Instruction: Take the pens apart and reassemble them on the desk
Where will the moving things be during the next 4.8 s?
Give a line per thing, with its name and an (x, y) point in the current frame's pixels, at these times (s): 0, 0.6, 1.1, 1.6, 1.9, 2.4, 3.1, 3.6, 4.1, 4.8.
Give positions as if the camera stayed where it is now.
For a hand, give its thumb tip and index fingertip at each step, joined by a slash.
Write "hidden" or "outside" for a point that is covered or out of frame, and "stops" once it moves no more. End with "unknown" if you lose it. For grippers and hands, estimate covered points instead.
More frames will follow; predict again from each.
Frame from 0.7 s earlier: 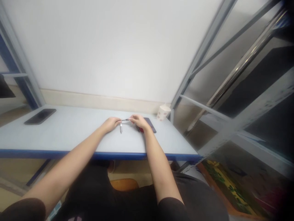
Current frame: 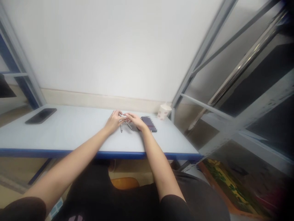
white pen with grey grip: (121, 128) (121, 128) (121, 128) (121, 127) (122, 125) (119, 120) (127, 118) (131, 112) stops
clear pen with grey grip: (127, 122) (129, 126) (145, 118) (140, 122) (139, 123) (134, 125) (139, 122) (136, 125) (141, 128) (142, 123)
left hand: (124, 121)/(126, 120) (125, 120)/(128, 118) (123, 121)/(125, 120) (123, 125)/(124, 123) (123, 126)/(123, 120) (121, 121)/(118, 114) (127, 119)/(125, 111) (132, 117)/(130, 109) stops
right hand: (125, 115)/(123, 116) (125, 116)/(122, 115) (143, 112)/(143, 108) (137, 113)/(137, 110) (135, 114)/(137, 112) (128, 117)/(130, 114) (132, 112)/(134, 111) (133, 114)/(134, 113) (137, 113)/(140, 115) (136, 109)/(140, 112)

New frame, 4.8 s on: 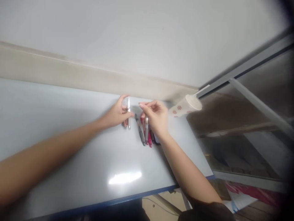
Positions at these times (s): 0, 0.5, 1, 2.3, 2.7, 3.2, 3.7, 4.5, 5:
white pen with grey grip: (129, 114) (126, 107) (130, 111) (128, 111) (126, 108) (127, 110) (132, 113) (142, 121) (147, 126)
clear pen with grey grip: (147, 129) (135, 130) (131, 125) stops
red pen: (144, 133) (144, 133) (144, 133) (138, 125) stops
red pen: (150, 137) (150, 137) (150, 137) (141, 127) (142, 132) (143, 124) (144, 129) stops
clear pen with black grip: (151, 130) (151, 130) (151, 130) (142, 120) (143, 118) (145, 119) (147, 127) stops
left hand: (132, 114)/(129, 95) (130, 107)/(122, 90) (129, 115)/(132, 113) (135, 115)/(131, 116) (134, 113)/(130, 111) (135, 114)/(130, 114) unknown
right hand: (139, 104)/(147, 110) (128, 104)/(137, 111) (151, 121)/(150, 122) (136, 143)/(133, 128) (133, 150)/(134, 125) (141, 145)/(134, 129) (136, 145)/(129, 137) (156, 125)/(157, 146) (155, 129)/(155, 135)

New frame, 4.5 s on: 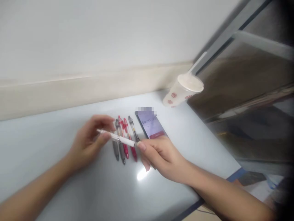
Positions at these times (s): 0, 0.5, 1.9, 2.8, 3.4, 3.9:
white pen with grey grip: (119, 138) (131, 140) (128, 129) (123, 127) stops
left hand: (113, 133)/(114, 121) (114, 134)/(119, 138) (113, 127)/(113, 133) (115, 129)/(115, 132) (114, 128)/(114, 131) (113, 127)/(113, 131)
right hand: (138, 141)/(149, 169) (139, 146)/(145, 148) (144, 127)/(145, 131) (167, 107)/(168, 110) (164, 109)/(165, 111) (162, 108)/(163, 112)

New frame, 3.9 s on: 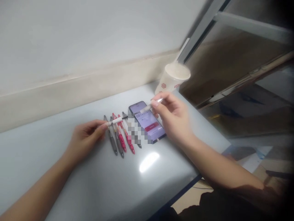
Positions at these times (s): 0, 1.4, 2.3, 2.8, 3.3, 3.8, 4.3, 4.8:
white pen with grey grip: (116, 121) (116, 132) (115, 126) (114, 129) (114, 128) (115, 128) (114, 130) (114, 134)
left hand: (108, 124)/(109, 129) (103, 125)/(105, 127) (106, 125)/(103, 126) (105, 124)/(102, 126) (104, 122)/(102, 125) (107, 126)/(106, 127) (105, 126)/(104, 127) (112, 125)/(104, 119)
right hand: (150, 100)/(153, 103) (130, 138)/(135, 136) (130, 132)/(132, 129) (130, 135)/(130, 132) (129, 137)/(132, 134) (133, 129)/(137, 132) (131, 135)/(140, 141) (125, 149)/(138, 155)

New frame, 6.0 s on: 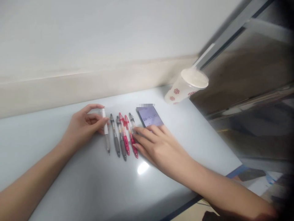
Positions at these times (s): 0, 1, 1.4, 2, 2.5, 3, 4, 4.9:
white pen with grey grip: (106, 130) (107, 130) (107, 132) (106, 132) (107, 134) (107, 136) hidden (105, 159)
clear pen with grey grip: (115, 135) (115, 135) (115, 135) (115, 135) (115, 135) (115, 135) (109, 149) (109, 158)
clear pen with grey grip: (121, 139) (121, 139) (121, 139) (121, 139) (121, 139) (121, 139) (112, 146) (113, 155)
red pen: (124, 134) (124, 134) (124, 134) (124, 134) (124, 134) (124, 134) (115, 138) (115, 142)
red pen: (131, 137) (131, 137) (131, 137) (131, 137) (131, 137) (131, 137) (120, 140) (119, 141)
clear pen with black grip: (133, 125) (136, 126) (134, 127) (134, 125) (133, 128) (135, 128) (126, 133) (125, 134)
left hand: (111, 117)/(105, 108) (112, 119)/(107, 108) (110, 119)/(107, 110) (112, 120)/(109, 111) (113, 120)/(110, 114) (111, 118)/(110, 115) (116, 128)/(118, 116) (114, 123)/(117, 120)
right hand: (136, 143)/(135, 138) (140, 140)/(136, 134) (137, 143)/(136, 140) (138, 141)/(137, 136) (135, 147)/(134, 137) (137, 144)/(135, 137) (131, 161)/(130, 154) (124, 161)/(129, 155)

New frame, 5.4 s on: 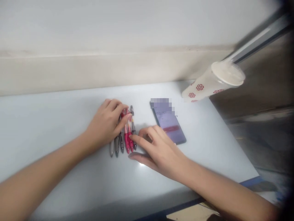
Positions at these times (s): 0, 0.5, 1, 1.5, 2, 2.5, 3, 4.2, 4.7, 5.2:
clear pen with black grip: (134, 126) (132, 127) (132, 127) (132, 127) (132, 127) (132, 127) (141, 129) (145, 128) (140, 134) (140, 134)
left hand: (128, 114)/(129, 112) (125, 112)/(127, 110) (127, 113)/(127, 111) (128, 114)/(126, 113) (129, 114)/(128, 113) (129, 115)/(129, 111) (128, 115)/(130, 112) (140, 129)/(138, 122) (142, 139)/(136, 132) (140, 142)/(133, 135)
right hand: (132, 153)/(132, 139) (135, 157)/(125, 150) (127, 155)/(123, 139) (125, 158)/(124, 136) (127, 156)/(125, 134) (130, 154)/(128, 132) (140, 150)/(141, 150) unknown

